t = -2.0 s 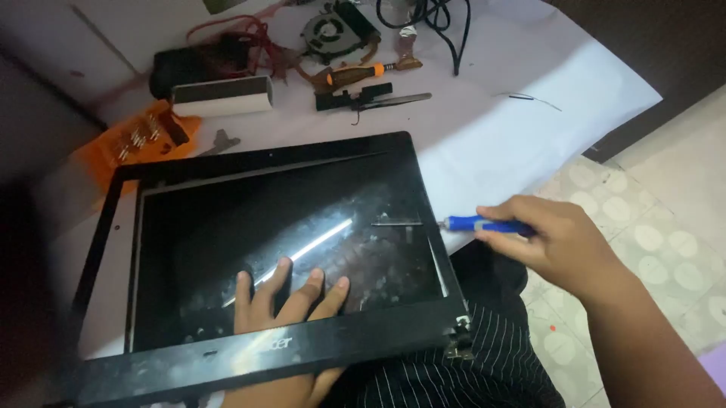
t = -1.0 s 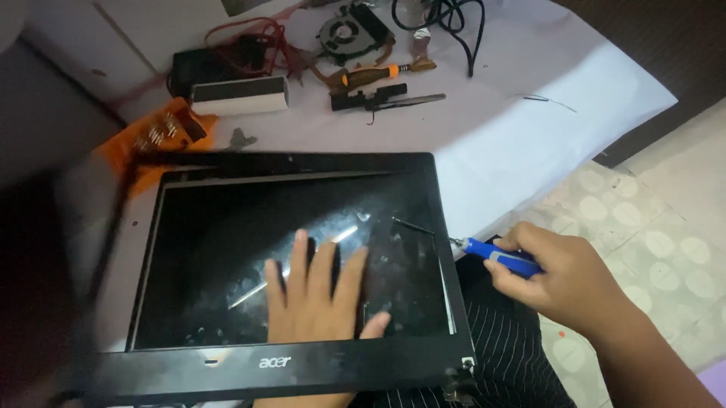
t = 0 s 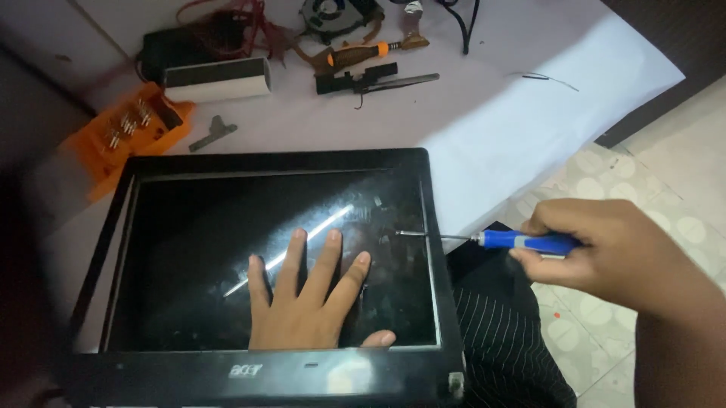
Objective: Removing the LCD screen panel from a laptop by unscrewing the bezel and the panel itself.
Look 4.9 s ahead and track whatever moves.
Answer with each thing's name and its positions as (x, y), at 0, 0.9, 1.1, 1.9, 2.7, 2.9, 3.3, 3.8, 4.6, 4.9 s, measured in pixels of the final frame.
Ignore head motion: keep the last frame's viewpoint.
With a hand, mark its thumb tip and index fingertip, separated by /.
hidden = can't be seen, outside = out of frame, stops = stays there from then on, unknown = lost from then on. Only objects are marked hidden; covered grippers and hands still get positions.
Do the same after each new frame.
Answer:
blue-handled screwdriver: (495, 239) (544, 209) (506, 202) (521, 165) (500, 156) (497, 138) (477, 99) (428, 261) (404, 129) (420, 120)
black Acer screen bezel: (246, 371) (254, 387) (266, 373) (308, 338) (306, 314) (312, 237) (288, 115) (76, 377) outside outside
laptop lid with LCD panel: (275, 263) (263, 275) (259, 284) (170, 370) (170, 370) (170, 370) (170, 370) (170, 370) (320, 240) (329, 228)
left hand: (395, 335)/(363, 256) (390, 339)/(359, 259) (389, 343)/(358, 256) (252, 405)/(309, 309) outside/(221, 309) outside/(111, 251) outside outside outside outside
right hand: (518, 262)/(548, 258) (528, 245)/(545, 258) (480, 233)/(486, 244) (483, 207)/(496, 192) (463, 194)/(477, 188) (478, 173)/(467, 158) (427, 113)/(423, 125) (379, 283)/(343, 201) (390, 155)/(390, 132) (401, 137)/(408, 144)

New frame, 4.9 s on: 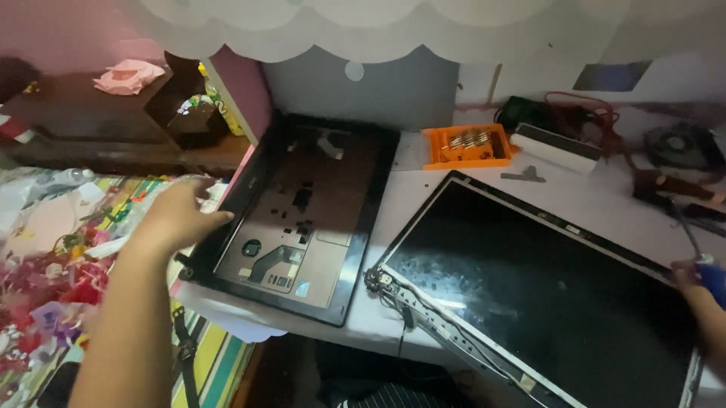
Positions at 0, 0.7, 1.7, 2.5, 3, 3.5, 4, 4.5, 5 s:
blue-handled screwdriver: (706, 270) outside outside (586, 356) outside outside outside (676, 346) (476, 338)
laptop lid with LCD panel: (544, 292) (559, 291) (558, 258) (535, 246) (525, 239) (543, 264) (548, 270) (545, 254) (533, 250)
left hand: (231, 215)/(213, 184) (474, 357)/(468, 313) (463, 367)/(448, 307) (441, 351)/(430, 324) (425, 337)/(423, 289) (429, 342)/(425, 327) (435, 352)/(425, 329) (429, 313)/(416, 270) (410, 335)/(410, 313)
right hand: (672, 270)/(668, 281) outside outside (611, 372)/(602, 339) unknown

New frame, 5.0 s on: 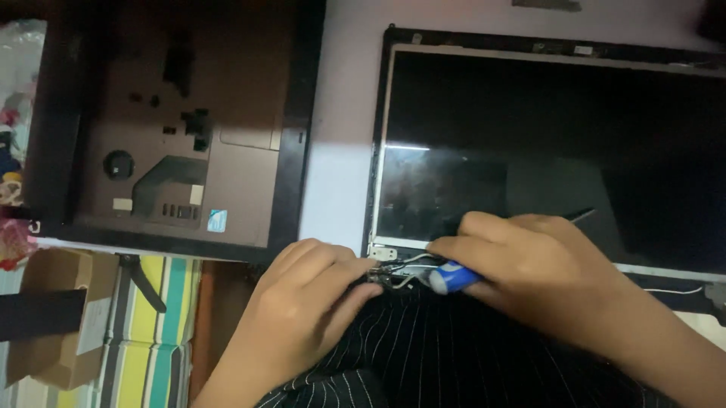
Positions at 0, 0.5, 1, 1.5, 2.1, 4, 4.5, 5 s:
blue-handled screwdriver: (458, 274) (491, 289) (512, 326) (642, 362) (511, 240) (598, 174) (540, 314) (617, 276)
laptop lid with LCD panel: (561, 161) (552, 157) (555, 164) (545, 171) (549, 156) (566, 150) stops
left hand: (375, 291)/(374, 265) (367, 294)/(363, 252) (370, 283)/(361, 270) (397, 331)/(384, 281) (375, 279)/(365, 255) (379, 312)/(354, 245) (443, 342)/(446, 319) (447, 183)/(437, 168)
right hand: (451, 283)/(432, 250) (466, 305)/(467, 283) (509, 336)/(462, 296) (568, 346)/(533, 289) (519, 263)/(522, 203) (678, 148)/(666, 118) (630, 328)/(586, 265) (627, 335)/(666, 266)

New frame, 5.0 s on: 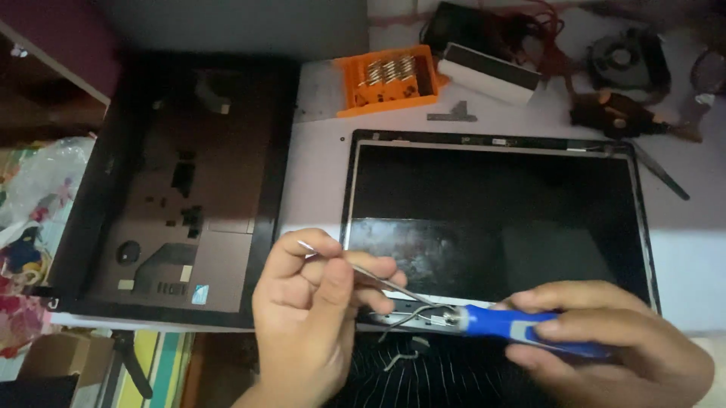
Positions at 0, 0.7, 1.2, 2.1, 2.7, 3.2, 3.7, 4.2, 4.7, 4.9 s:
blue-handled screwdriver: (482, 321) (526, 312) (560, 355) (537, 330) (509, 304) (504, 300) (493, 298) (491, 305) (472, 288) (512, 311)
left hand: (340, 262)/(339, 251) (409, 273)/(404, 264) (404, 315)/(443, 307) (419, 210)/(456, 301) (356, 190)/(396, 265) (386, 189)/(402, 254) (368, 186)/(403, 255) (359, 206)/(418, 270) (474, 240)/(488, 283) (522, 280)/(511, 328)
right hand: (536, 379)/(535, 313) (529, 354)/(570, 328) outside/(590, 382) (518, 363)/(531, 322) (506, 341)/(512, 299) (505, 337)/(512, 296) (495, 335)/(506, 297) (507, 329)/(479, 305) (485, 332)/(492, 295) (584, 333)/(547, 286)

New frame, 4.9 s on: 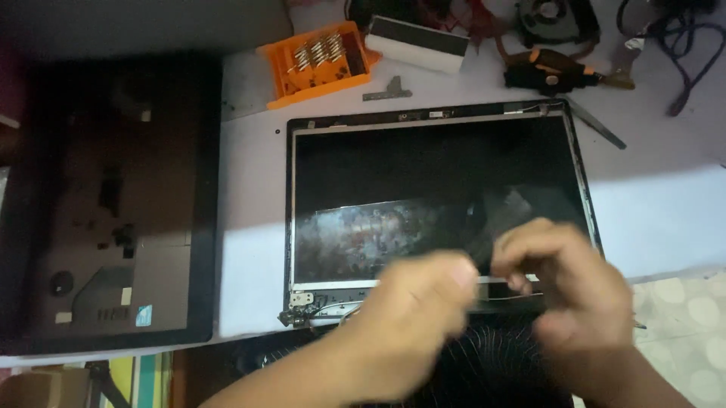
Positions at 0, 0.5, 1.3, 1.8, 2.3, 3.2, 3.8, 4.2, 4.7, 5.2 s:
blue-handled screwdriver: (454, 297) (423, 380) (456, 295) (299, 273) (354, 263) (256, 323) (250, 319) (217, 305) (235, 306) (233, 308)
laptop lid with LCD panel: (438, 206) (438, 206) (438, 206) (438, 206) (417, 200) (371, 207) (283, 240) stops
left hand: (460, 265)/(456, 313) (448, 338)/(456, 380) (454, 317)/(457, 318) (204, 298)/(265, 301) (305, 332)/(285, 327) (284, 336)/(279, 321) (243, 317)/(264, 298) (245, 326)/(251, 323) (255, 315)/(261, 289) (270, 317)/(240, 297)
right hand: (524, 310)/(493, 263) (496, 297)/(477, 325) (538, 304)/(491, 273) (372, 285)/(369, 244) (347, 286)/(356, 239) (243, 326)/(232, 316) (233, 369)/(203, 276) (197, 350)/(172, 337) (224, 383)/(205, 315) (218, 347)/(194, 303)

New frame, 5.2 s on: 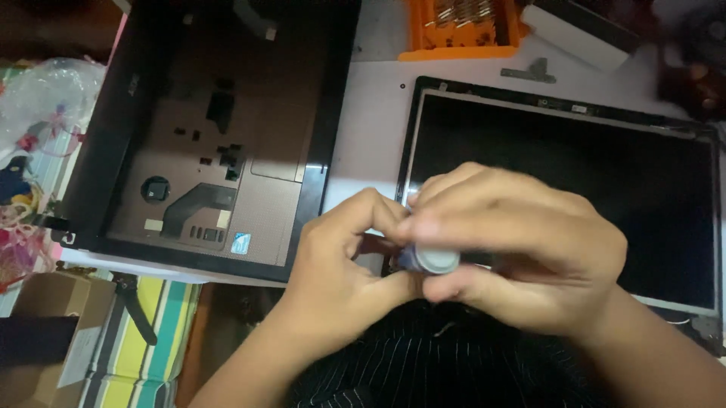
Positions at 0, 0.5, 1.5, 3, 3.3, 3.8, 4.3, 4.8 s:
blue-handled screwdriver: (427, 256) (438, 240) (440, 267) (423, 244) (418, 250) (431, 250) (446, 266) (446, 236)
left hand: (441, 275)/(413, 247) (428, 267)/(435, 225) (451, 273)/(413, 254) (435, 270)/(427, 234) (433, 267)/(415, 242) (421, 271)/(420, 252) (432, 282)/(423, 262) (399, 247)/(405, 209)
right hand: (431, 293)/(419, 240) (453, 264)/(427, 221) (429, 317)/(413, 235) (435, 273)/(424, 207) (417, 289)/(416, 241) (433, 261)/(408, 281) (439, 272)/(417, 274) (468, 275)/(453, 198)

